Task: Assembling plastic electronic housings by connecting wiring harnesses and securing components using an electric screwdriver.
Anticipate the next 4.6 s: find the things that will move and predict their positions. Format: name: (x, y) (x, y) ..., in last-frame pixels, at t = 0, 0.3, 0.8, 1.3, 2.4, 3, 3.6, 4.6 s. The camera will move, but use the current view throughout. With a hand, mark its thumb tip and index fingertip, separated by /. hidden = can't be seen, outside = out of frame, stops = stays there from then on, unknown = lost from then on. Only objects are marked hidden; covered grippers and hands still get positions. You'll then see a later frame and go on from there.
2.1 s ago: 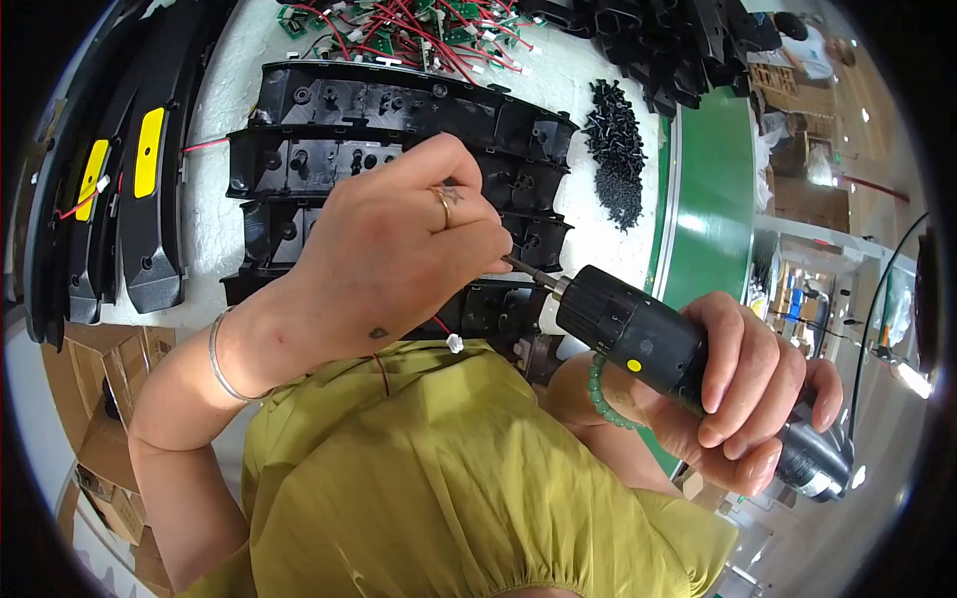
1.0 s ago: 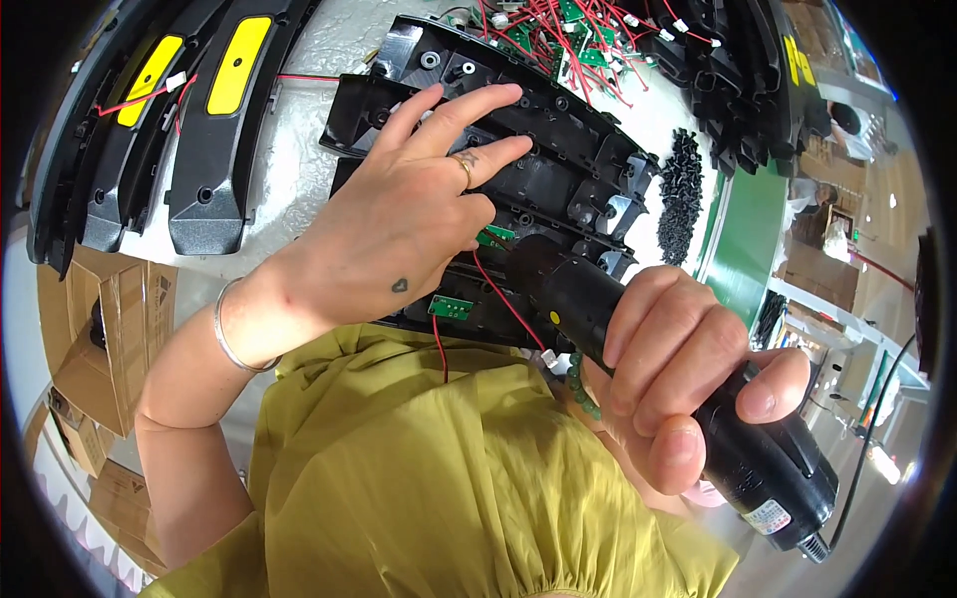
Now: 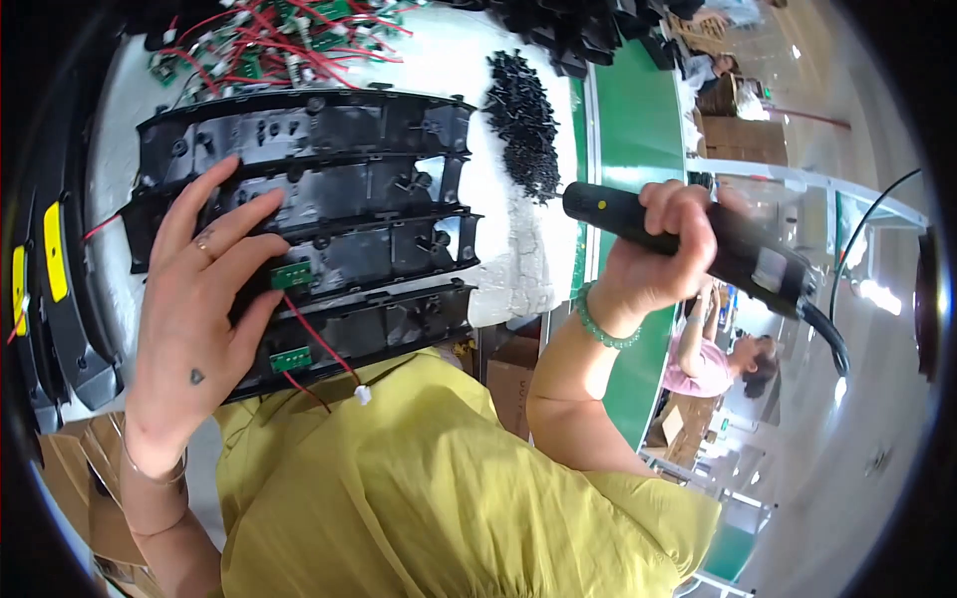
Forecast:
black electric screwdriver: (688, 236) (669, 237) (676, 324) (657, 360) (395, 432) (349, 451) (681, 256) (699, 281)
left hand: (257, 296)/(263, 252) (255, 299)/(268, 238) (431, 266)/(454, 239) (412, 286)/(424, 268) (275, 270)/(269, 258) (278, 271)/(272, 264) (238, 273)/(242, 254) (541, 195)/(547, 181)
right hand: (698, 208)/(726, 186) (670, 211)/(693, 195) (752, 367)/(791, 328) (752, 437)/(789, 393) (431, 533)/(505, 520) (338, 559)/(401, 513) (681, 227)/(711, 214) (728, 293)/(760, 272)

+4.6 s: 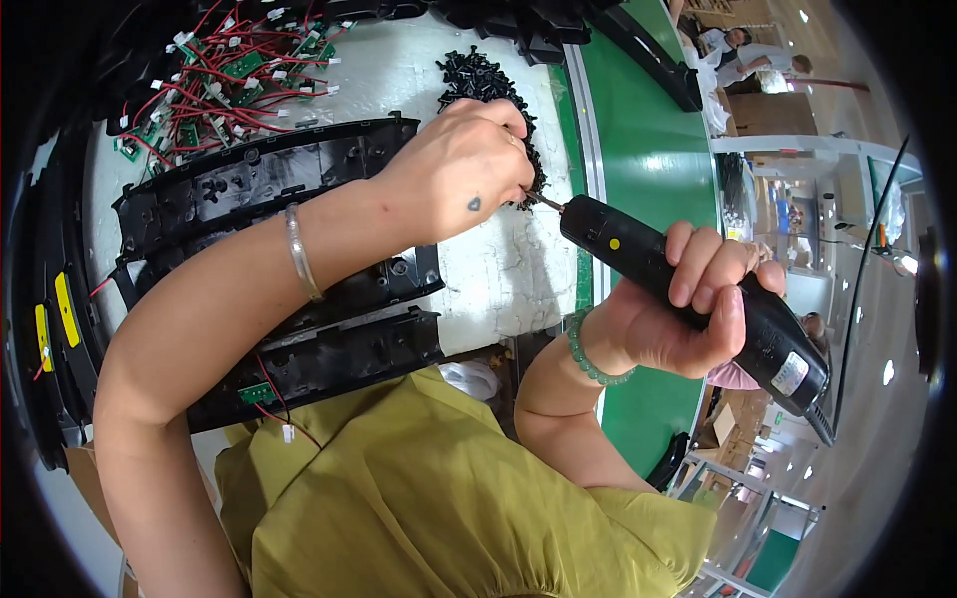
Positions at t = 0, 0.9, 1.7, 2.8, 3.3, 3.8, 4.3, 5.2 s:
black electric screwdriver: (691, 287) (660, 282) (662, 295) (667, 311) (612, 333) (491, 374) (257, 391) (189, 368)
green circuit board with red wire: hidden hidden hidden hidden (113, 219) (225, 243) (250, 247) (251, 250)
left hand: (511, 200)/(517, 183) (387, 166)/(396, 131) (229, 42)/(245, 19) unknown
right hand: (732, 301)/(775, 268) (726, 312)/(774, 276) (727, 321)/(769, 278) (729, 334)/(776, 287) unknown

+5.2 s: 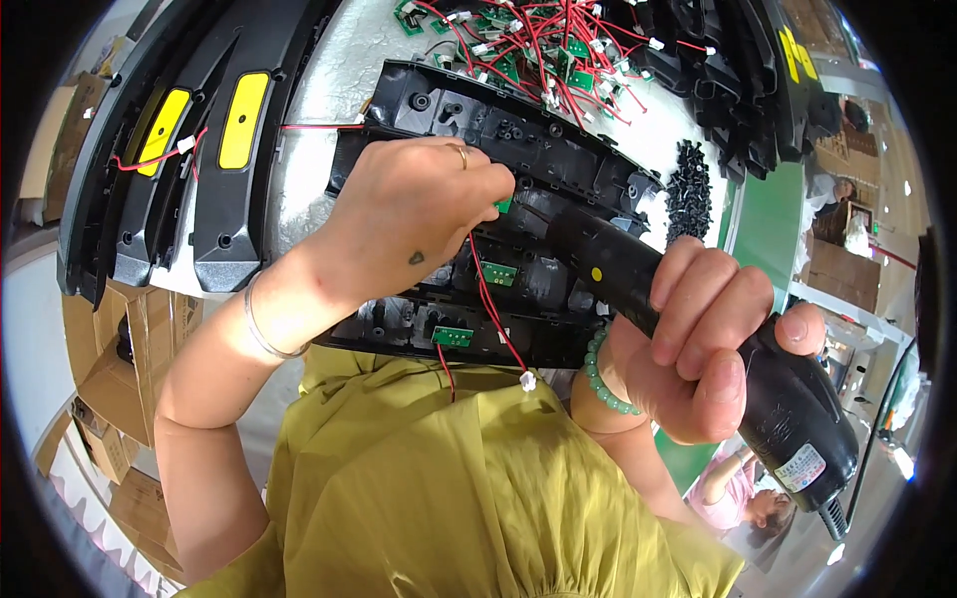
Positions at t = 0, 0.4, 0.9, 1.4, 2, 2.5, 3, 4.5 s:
black electric screwdriver: (706, 332) (704, 324) (689, 332) (643, 361) (795, 349) (766, 341) (771, 398) (761, 421)
green circuit board with red wire: (499, 203) (501, 202) (502, 210) (490, 203) (476, 195) (520, 201) (484, 195) hidden
left hand: (487, 210)/(486, 195) (483, 214)/(487, 195) (464, 213)/(471, 212) (477, 214)/(478, 214) (468, 205)/(483, 192) (518, 217)/(543, 203) (655, 286)/(669, 273) (619, 253)/(622, 233)
right hand: (717, 388)/(806, 327) (717, 382)/(805, 321) (694, 377)/(792, 321) (562, 375)/(678, 344) (807, 331)/(837, 319) (772, 319)/(796, 316) (793, 436)/(824, 421) (788, 495)/(818, 484)

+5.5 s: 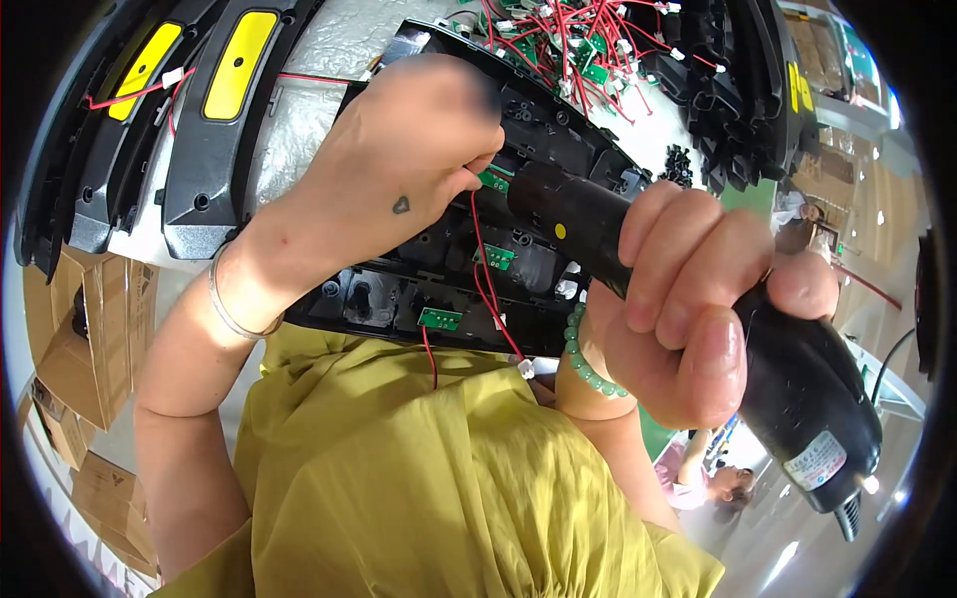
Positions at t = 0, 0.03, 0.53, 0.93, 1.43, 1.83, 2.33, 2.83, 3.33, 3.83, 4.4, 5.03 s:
black electric screwdriver: (703, 299) (702, 301) (687, 294) (731, 361) (741, 386) (719, 334) (669, 339) (697, 315) (744, 332) (739, 320) (745, 307) (736, 292)
left hand: (462, 174)/(467, 156) (461, 173)/(467, 155) (459, 175)/(470, 153) (498, 195)/(528, 153) (506, 231)/(553, 197) (467, 191)/(519, 140) (454, 170)/(476, 158) (448, 166)/(471, 158) (428, 159)/(463, 152) (436, 150)/(470, 141) (466, 187)/(499, 163) (461, 204)/(494, 165)
right hand: (708, 363)/(810, 296) (706, 361)/(807, 293) (678, 338)/(791, 277) (811, 485)/(861, 442) (810, 513)/(852, 471) (744, 410)/(842, 353) (613, 401)/(737, 350) (658, 370)/(793, 300) (764, 324)/(798, 297) (757, 311)/(785, 284) (772, 324)/(801, 280) (774, 326)/(800, 283)

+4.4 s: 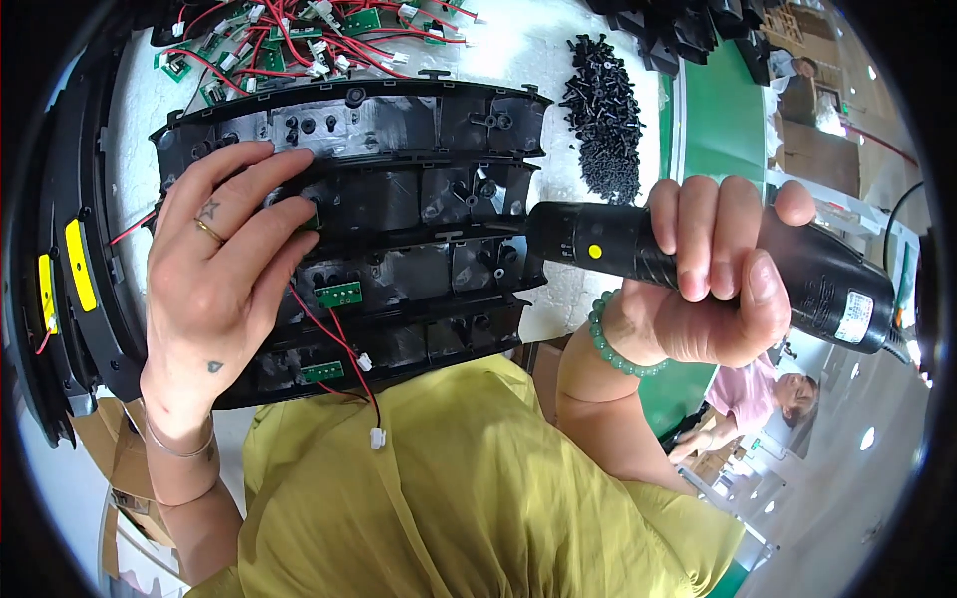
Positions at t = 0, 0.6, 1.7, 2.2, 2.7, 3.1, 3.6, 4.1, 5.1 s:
black electric screwdriver: (710, 262) (689, 238) (743, 254) (725, 338) (690, 395) (714, 350) (738, 342) (743, 346) (744, 361)
left hand: (285, 239)/(292, 204) (297, 253)/(298, 203) (346, 281)/(355, 198) (425, 271)/(447, 237) (399, 260)/(423, 241) (333, 111)/(345, 67) outside unknown
right hand: (765, 282)/(808, 192) (769, 287)/(806, 202) (822, 285)/(848, 250) (843, 423)/(875, 363) (752, 537)/(818, 490) (778, 455)/(853, 410) (785, 407)/(837, 361) (785, 398)/(834, 351) (791, 411)/(838, 369)

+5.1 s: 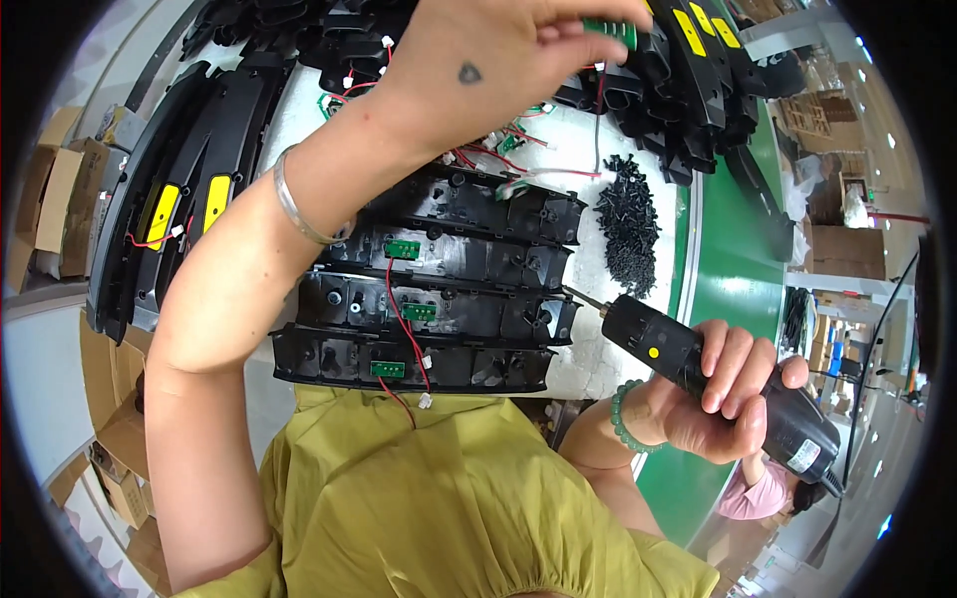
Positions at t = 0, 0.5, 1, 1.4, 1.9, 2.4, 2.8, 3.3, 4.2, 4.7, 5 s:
black electric screwdriver: (715, 374) (701, 377) (689, 370) (709, 371) (705, 347) (625, 247) (572, 203) (537, 198) (733, 288) (730, 326) (735, 376)
green circuit board with red wire: (609, 33) (469, 106) (526, 126) (568, 143) (434, 177) (436, 195) (441, 195) (443, 197) (431, 191) stops
thin black wire with white connector: (546, 173) (422, 194) (549, 190) (615, 194) (591, 125) stops
left hand: (618, 47)/(655, 26) (440, 120)/(461, 85) (415, 220)/(402, 203) (549, 160)/(540, 143) (424, 185)/(424, 169) (426, 201)/(424, 192) (423, 202)/(424, 198) (420, 202)/(426, 197) (418, 195)/(414, 185) (452, 220)/(469, 197) (561, 312)/(576, 275)
right hand: (762, 409)/(803, 371) (753, 418)/(791, 377) (743, 415)/(786, 370) (755, 410)/(791, 370) (760, 389)/(799, 343) (674, 282)/(733, 158) (581, 195)/(613, 84) (520, 188)/(553, 120) (729, 256)/(757, 231) (733, 301)/(757, 282) (795, 418)/(835, 379)

